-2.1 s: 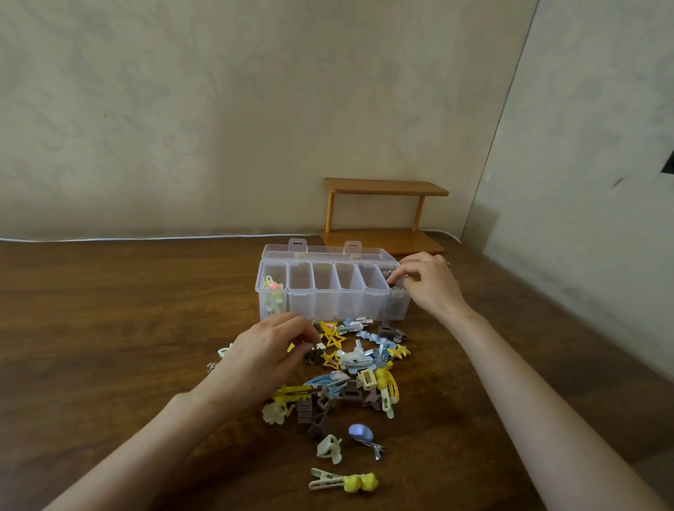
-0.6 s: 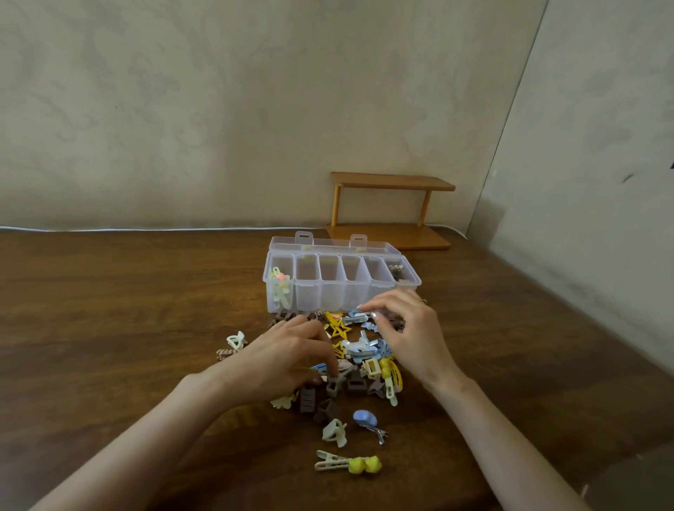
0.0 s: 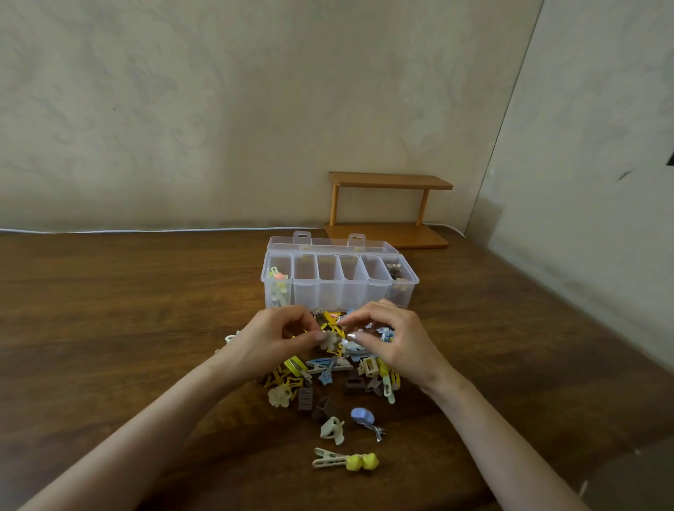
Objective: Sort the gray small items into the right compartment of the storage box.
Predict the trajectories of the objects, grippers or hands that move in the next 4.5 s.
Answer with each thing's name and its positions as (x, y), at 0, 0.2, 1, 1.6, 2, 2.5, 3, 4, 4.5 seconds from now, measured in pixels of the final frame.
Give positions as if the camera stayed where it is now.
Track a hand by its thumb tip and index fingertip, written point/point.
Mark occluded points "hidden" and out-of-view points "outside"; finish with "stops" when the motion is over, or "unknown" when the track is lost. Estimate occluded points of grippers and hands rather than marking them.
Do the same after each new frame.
gray-beige flower clip: (330, 340) (332, 340) (399, 255) (392, 265) hidden hidden hidden hidden hidden
dark brown rectangular claw clip: (389, 320) (389, 320) (389, 320) (389, 320) (389, 320) (389, 320) (389, 320) (390, 322) (386, 268)
left hand: (325, 333)/(322, 336) (328, 331)/(324, 338) (335, 336)/(338, 337) (334, 337)/(335, 339) (333, 335)/(334, 338) (333, 337)/(335, 339) (302, 323)/(305, 318) (327, 308)/(331, 304) (318, 313)/(322, 312)
right hand: (349, 334)/(339, 323) (335, 359)/(329, 325) (402, 257)/(402, 243) (390, 258)/(386, 256) (397, 255)/(393, 263) (390, 272)/(388, 271) (399, 258)/(397, 250) (387, 309)/(387, 307) (391, 260)/(393, 264)

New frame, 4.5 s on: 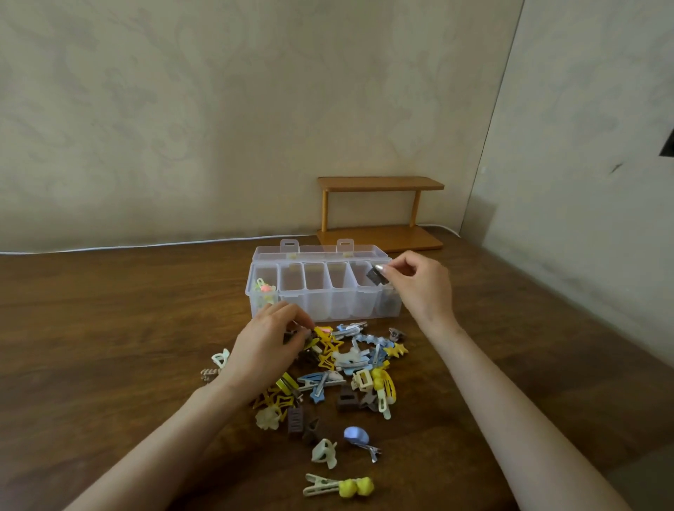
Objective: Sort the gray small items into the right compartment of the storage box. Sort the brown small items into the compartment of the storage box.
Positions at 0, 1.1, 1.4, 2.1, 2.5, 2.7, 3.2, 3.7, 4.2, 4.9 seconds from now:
dark brown rectangular claw clip: (348, 401) (348, 401) (348, 393) (359, 257) hidden hidden hidden hidden hidden hidden
small brown claw clip: hidden hidden (290, 330) (290, 330) (290, 330) (290, 330) (284, 327) (300, 316) hidden hidden
small brown claw clip: hidden hidden (272, 331) (272, 331) (272, 331) (272, 331) (274, 332) (275, 333) (275, 327) (310, 320)
left hand: (308, 327)/(313, 324) (334, 362)/(334, 342) (359, 408)/(360, 371) (364, 256)/(360, 248) (326, 260)/(326, 251) (287, 287)/(290, 279) (276, 329)/(272, 321) (273, 332)/(280, 309) (282, 330)/(276, 315) (306, 335)/(303, 314)
right hand: (383, 267)/(385, 270) (335, 330)/(335, 329) (342, 322)/(340, 326) (380, 299)/(377, 301) (372, 301)/(370, 307) (361, 307)/(358, 312) (282, 319)/(284, 312) (290, 319)/(294, 306) (369, 269)/(374, 255) (308, 323)/(311, 328)

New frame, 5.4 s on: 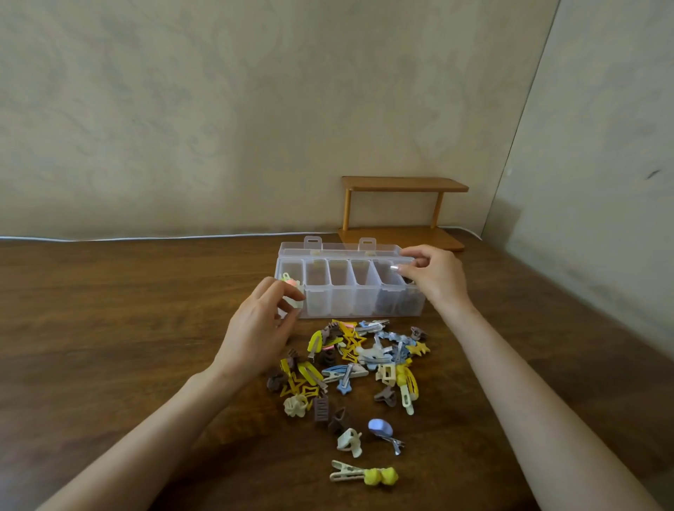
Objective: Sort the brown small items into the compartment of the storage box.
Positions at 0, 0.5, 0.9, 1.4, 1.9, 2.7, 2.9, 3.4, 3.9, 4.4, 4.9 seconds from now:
brown ribbed claw clip: (321, 409) (321, 409) (321, 409) (321, 409) (321, 409) (321, 409) (321, 409) (321, 409) (324, 386) (329, 359) (330, 364)
dark brown open-frame claw clip: (337, 420) (337, 420) (337, 420) (337, 420) (337, 420) (337, 420) (337, 420) (337, 420) (337, 420) (337, 420) (347, 406)
gray-brown claw clip: (331, 332) (331, 332) (329, 330) (343, 317) (327, 322) hidden hidden hidden (329, 324) stops
left hand: (298, 307)/(303, 298) (277, 314)/(279, 305) (285, 327)/(288, 319) (290, 321)/(289, 311) (280, 388)/(277, 347) (249, 343)/(256, 330) (246, 337)/(256, 328) (306, 344)/(291, 335) (323, 394)/(324, 379) (325, 354)/(322, 363) (329, 363)/(332, 353)
right hand: (396, 264)/(400, 251) (368, 296)/(360, 291) (348, 323)/(326, 321) (356, 316)/(341, 310) (337, 334)/(319, 331) (317, 349)/(301, 343) (327, 341)/(311, 339) (332, 332)/(322, 329) (337, 332)/(328, 334) (343, 408)/(335, 403) (362, 389)/(343, 385)

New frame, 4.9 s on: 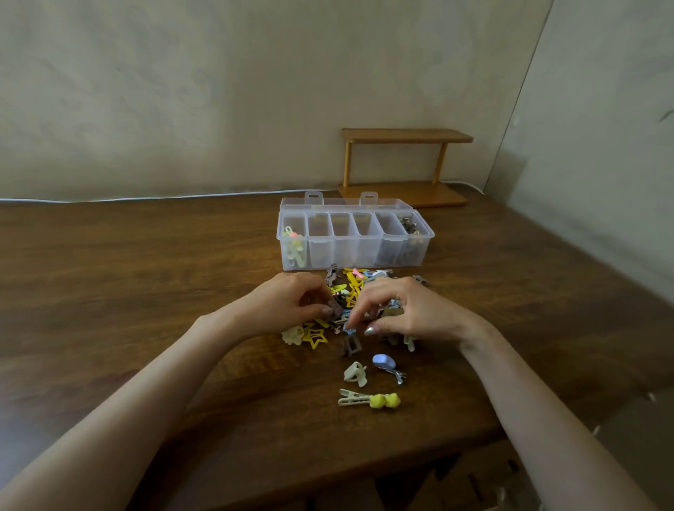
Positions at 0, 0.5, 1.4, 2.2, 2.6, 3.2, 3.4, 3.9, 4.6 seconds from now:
brown ribbed claw clip: (334, 309) (334, 311) (352, 280) (398, 231) (397, 217) hidden hidden hidden hidden
cream rectangular claw clip: (390, 316) (390, 316) (390, 316) (390, 316) (390, 316) (390, 316) (390, 316) (390, 316) (410, 223)
left hand: (334, 308)/(336, 300) (332, 320)/(342, 299) (350, 279)/(353, 269) (350, 250)/(348, 249) (331, 260)/(334, 258) (346, 289)/(344, 278) (343, 291)/(341, 281) (336, 279)/(337, 275) (337, 277)/(339, 276)
right hand: (365, 330)/(347, 326) (347, 357)/(337, 335) (400, 215)/(397, 202) (397, 237)/(398, 227) (402, 215)/(400, 205) (415, 253)/(405, 249) (402, 265)/(393, 262) (384, 308)/(374, 301) (417, 216)/(418, 213)

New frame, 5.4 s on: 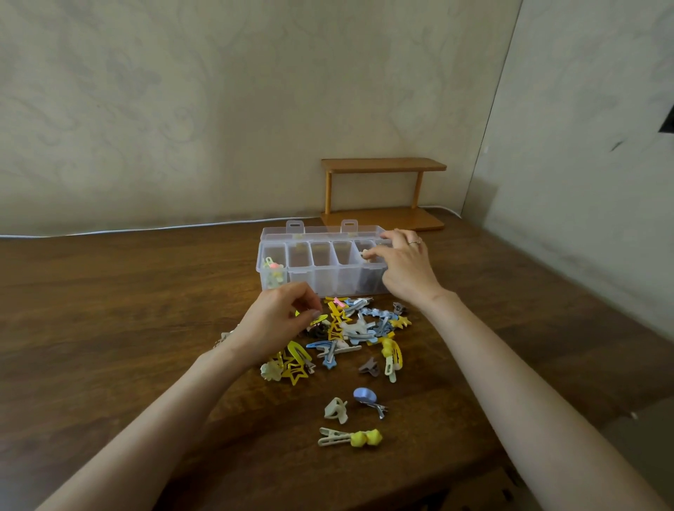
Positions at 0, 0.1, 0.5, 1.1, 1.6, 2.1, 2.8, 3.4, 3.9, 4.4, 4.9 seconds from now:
small brown claw clip: hidden hidden hidden hidden hidden (277, 316) (289, 298) (343, 243) hidden hidden hidden
dark brown round claw clip: hidden hidden hidden (319, 332) (319, 332) (319, 332) (318, 330) (319, 320) (341, 284) (355, 269) hidden
left hand: (318, 310)/(321, 307) (319, 310)/(322, 308) (321, 310)/(323, 308) (284, 303)/(289, 295) (280, 321)/(285, 310) (271, 309)/(280, 302) (288, 298)/(287, 288) (345, 244)/(336, 234) (305, 258)/(309, 250) (310, 289)/(313, 282) (313, 314)/(311, 303)
right hand: (393, 270)/(364, 252) (396, 271)/(366, 257) (414, 260)/(396, 253) (395, 307)/(379, 304) (378, 297)/(360, 292) (329, 299)/(311, 303) (321, 321)/(311, 320) (319, 321)/(321, 315) (345, 291)/(338, 277) (359, 276)/(356, 266) (357, 248)/(356, 238)

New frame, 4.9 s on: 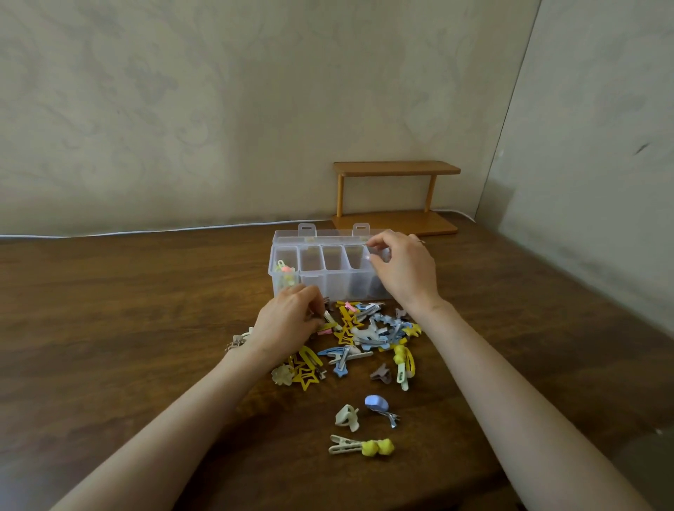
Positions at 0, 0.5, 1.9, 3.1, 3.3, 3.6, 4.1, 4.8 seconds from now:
small brown claw clip: hidden hidden hidden (335, 301) (341, 291) (367, 251) hidden hidden
left hand: (323, 318)/(322, 307) (326, 299)/(325, 288) (321, 309)/(324, 284) (326, 302)/(326, 277) (325, 299)/(328, 279) (324, 294)/(331, 284) (342, 306)/(348, 297) (404, 309)/(400, 297)
right hand: (369, 252)/(369, 242) (338, 311)/(324, 293) (365, 274)/(355, 269) (332, 315)/(325, 287) (338, 300)/(338, 282) (371, 253)/(369, 236) (404, 272)/(396, 266) (413, 279)/(404, 274)

